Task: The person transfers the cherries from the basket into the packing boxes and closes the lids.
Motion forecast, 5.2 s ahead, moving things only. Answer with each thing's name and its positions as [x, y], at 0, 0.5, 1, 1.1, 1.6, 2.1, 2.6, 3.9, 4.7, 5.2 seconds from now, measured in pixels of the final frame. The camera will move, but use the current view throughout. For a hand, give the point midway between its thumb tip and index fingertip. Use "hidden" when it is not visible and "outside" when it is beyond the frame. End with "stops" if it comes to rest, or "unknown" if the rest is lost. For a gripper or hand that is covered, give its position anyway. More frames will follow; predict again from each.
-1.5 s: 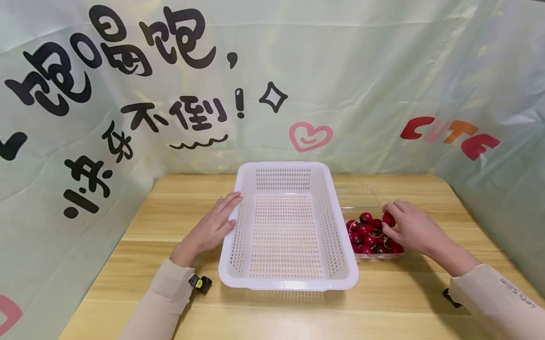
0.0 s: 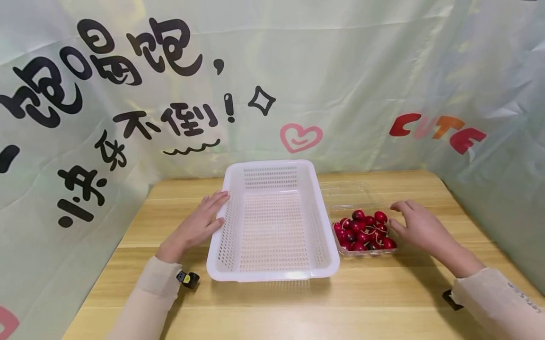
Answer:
white plastic basket: [272, 222] [261, 217] stops
clear plastic clamshell box: [360, 227] [360, 227] [361, 231] [361, 232] [363, 238] [364, 245] [364, 247] [367, 245] [381, 239] [382, 241]
left hand: [229, 208] [219, 203] [230, 207] [237, 210] [277, 231] [324, 255] [365, 284] [370, 281] [382, 272] [382, 271]
right hand: [396, 216] [398, 219] [401, 225] [401, 226] [403, 234] [406, 244] [410, 234] [400, 214] [417, 203] [428, 200]

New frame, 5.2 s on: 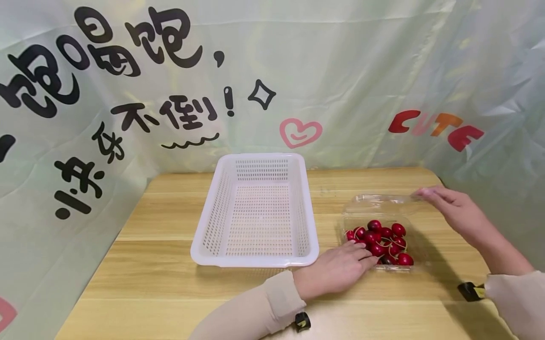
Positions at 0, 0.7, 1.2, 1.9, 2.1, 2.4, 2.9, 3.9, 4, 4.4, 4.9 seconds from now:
left hand: [379, 266] [377, 282] [366, 278] [360, 258] [361, 258] [361, 258] [362, 259] [362, 267] [363, 268] [381, 266] [395, 256]
right hand: [425, 196] [400, 233] [386, 246] [376, 248] [376, 250] [376, 250] [375, 250] [376, 252] [377, 252] [391, 248] [409, 248]

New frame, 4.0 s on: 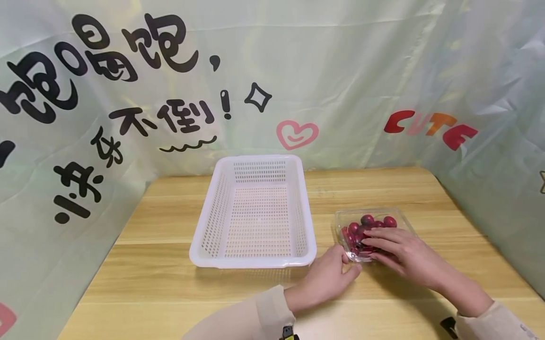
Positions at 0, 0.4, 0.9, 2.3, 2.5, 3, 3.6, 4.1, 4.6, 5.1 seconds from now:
clear plastic clamshell box: [374, 235] [373, 235] [372, 236] [364, 235] stops
left hand: [360, 267] [378, 265] [391, 255] [400, 254] [404, 253] [413, 256] [415, 259] [413, 257] [401, 254] [387, 257]
right hand: [374, 251] [388, 247] [405, 247] [418, 253] [417, 254] [416, 256] [415, 255] [415, 256] [415, 244] [403, 245]

